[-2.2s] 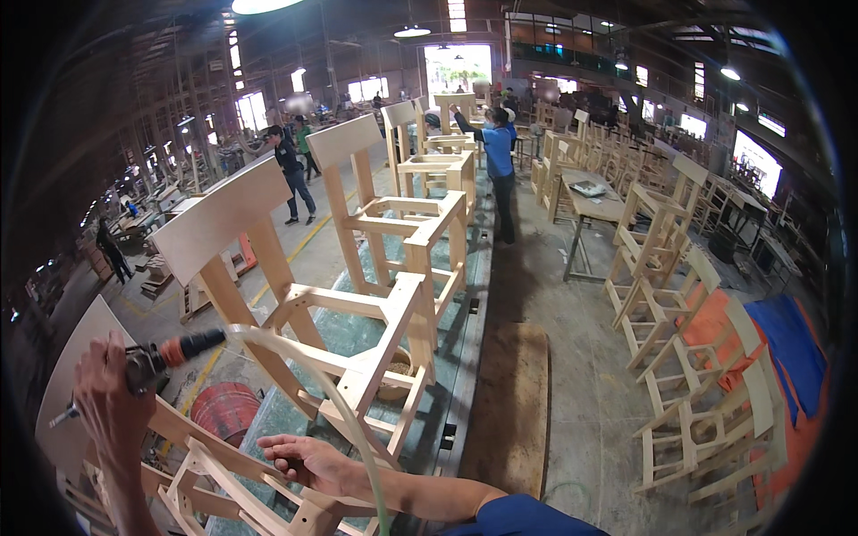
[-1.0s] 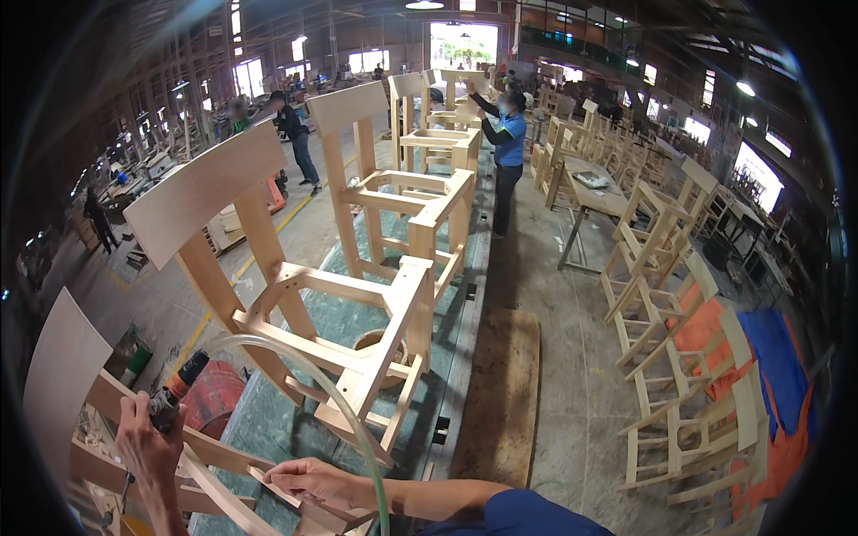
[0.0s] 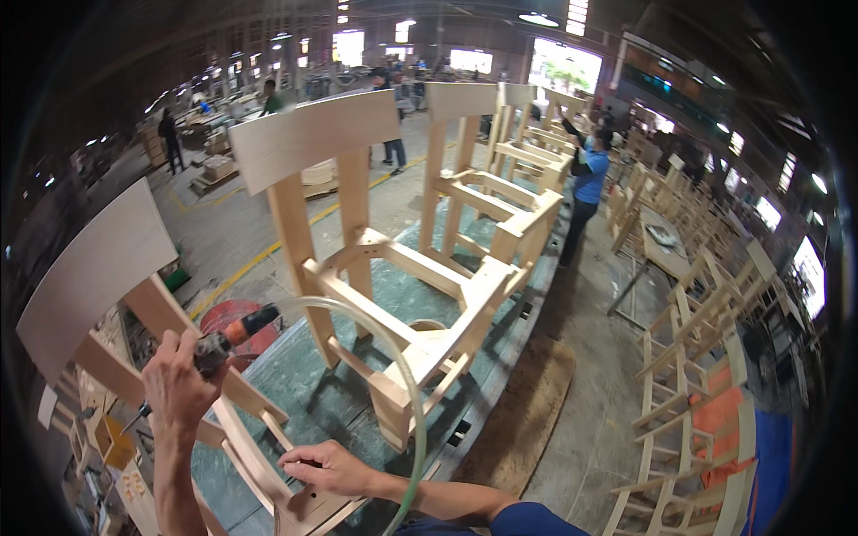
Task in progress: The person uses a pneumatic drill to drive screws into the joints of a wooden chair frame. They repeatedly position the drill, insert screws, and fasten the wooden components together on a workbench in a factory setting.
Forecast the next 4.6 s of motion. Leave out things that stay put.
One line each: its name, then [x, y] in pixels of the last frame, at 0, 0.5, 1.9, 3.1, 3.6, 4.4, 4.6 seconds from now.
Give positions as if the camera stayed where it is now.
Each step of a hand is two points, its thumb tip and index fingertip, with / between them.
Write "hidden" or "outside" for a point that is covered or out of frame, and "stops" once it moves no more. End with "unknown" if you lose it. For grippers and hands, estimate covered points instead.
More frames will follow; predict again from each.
pneumatic drill with orange collar and air hose: [205, 354] [237, 354] [246, 364] [241, 373] stops
left hand: [227, 361]/[197, 345] [269, 354]/[234, 336] [277, 367]/[244, 358] [254, 373]/[239, 360] [252, 373]/[239, 361] [247, 372]/[234, 363] [247, 373]/[234, 365]
right hand: [291, 469]/[282, 466] [313, 462]/[305, 459] [315, 467]/[308, 464] [305, 471]/[301, 465] stops

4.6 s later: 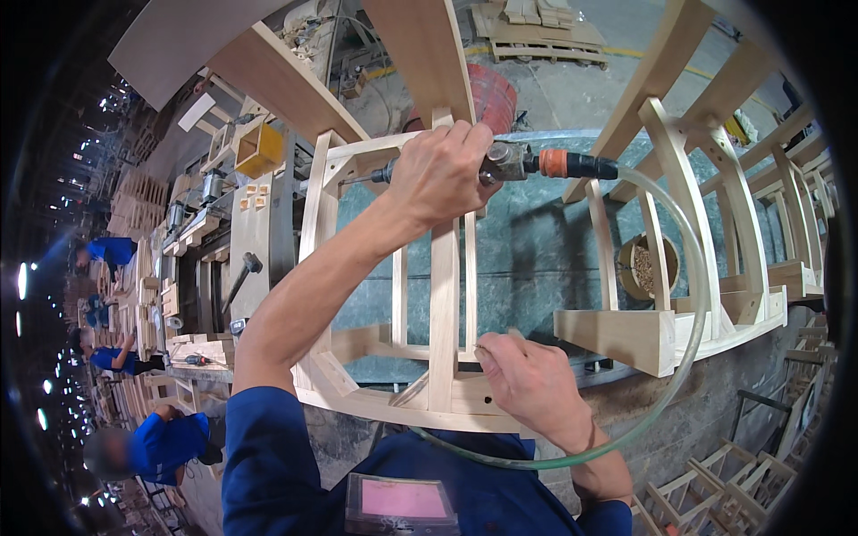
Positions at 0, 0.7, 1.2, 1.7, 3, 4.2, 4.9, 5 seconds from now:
pneumatic drill with orange collar and air hose: [480, 162] [251, 144] [183, 422] [196, 457] [182, 463] [368, 468] [367, 495] [386, 482]
left hand: [491, 170]/[482, 149] [276, 114]/[287, 97] [129, 421]/[139, 406] [166, 478]/[162, 447] [189, 487]/[166, 412] [376, 512]/[350, 398] [365, 521]/[372, 508] [387, 507]/[395, 488]
right hand: [484, 357]/[490, 349] [516, 374]/[504, 370] [385, 322]/[384, 329] [364, 182]/[354, 185] [396, 360]/[380, 372] [572, 33]/[513, 29] [452, 205]/[439, 200] [448, 206]/[442, 202]

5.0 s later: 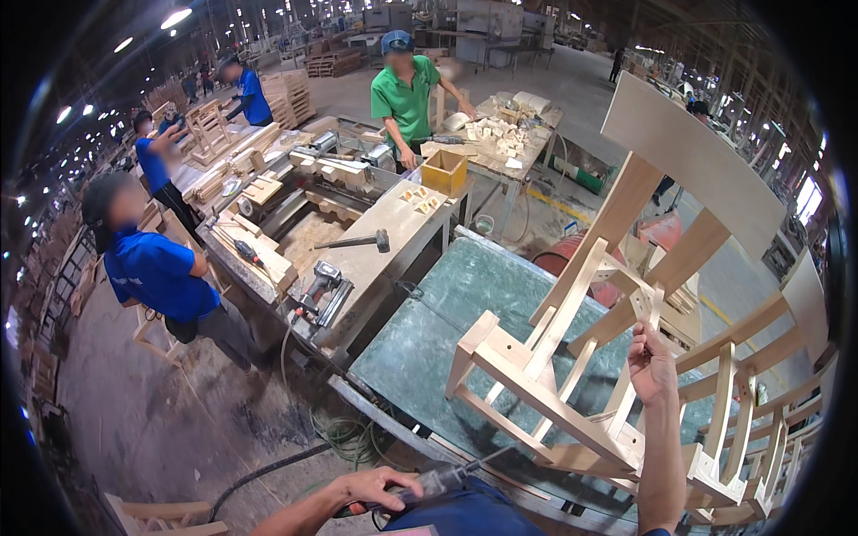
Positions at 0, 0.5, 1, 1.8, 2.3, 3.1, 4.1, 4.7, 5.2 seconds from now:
pneumatic drill with orange collar and air hose: [418, 488] [510, 431] [569, 362] [560, 367] [574, 370] [570, 371] [579, 369] [593, 369] [594, 368]
left hand: [400, 511]/[418, 499] [524, 407]/[534, 417] [539, 370]/[559, 372] [551, 340]/[570, 352] [554, 352]/[574, 377] [552, 362]/[570, 364] [563, 361]/[582, 373] [572, 359]/[588, 356] [575, 355]/[590, 355]
right hand: [652, 323]/[643, 320] [637, 321]/[632, 332] [635, 308]/[631, 307] [631, 286]/[625, 296] [627, 298]/[621, 307] [628, 296]/[622, 310] [684, 299]/[675, 316] [671, 299]/[651, 310] [660, 302]/[644, 310]

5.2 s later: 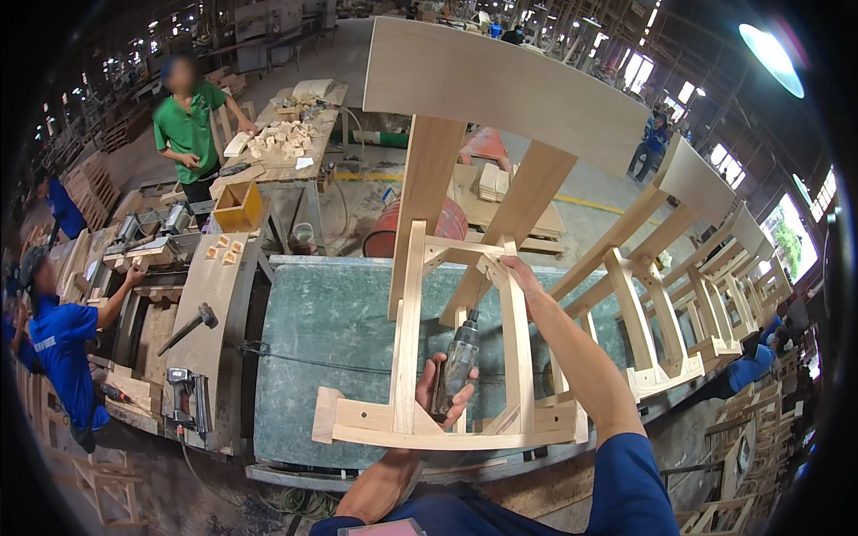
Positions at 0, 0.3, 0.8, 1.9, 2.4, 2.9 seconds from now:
pneumatic drill with orange collar and air hose: [457, 366] [470, 370] [471, 371] [446, 391] [379, 497] [369, 520]
left hand: [431, 362]/[446, 356] [444, 365]/[458, 359] [449, 364]/[462, 359] [433, 420]/[447, 407] [375, 526]/[377, 515] outside
right hand: [504, 256]/[491, 268] [509, 260]/[495, 268] [512, 255]/[500, 273] [510, 261]/[520, 261] [516, 260]/[530, 271] [512, 260]/[521, 265]

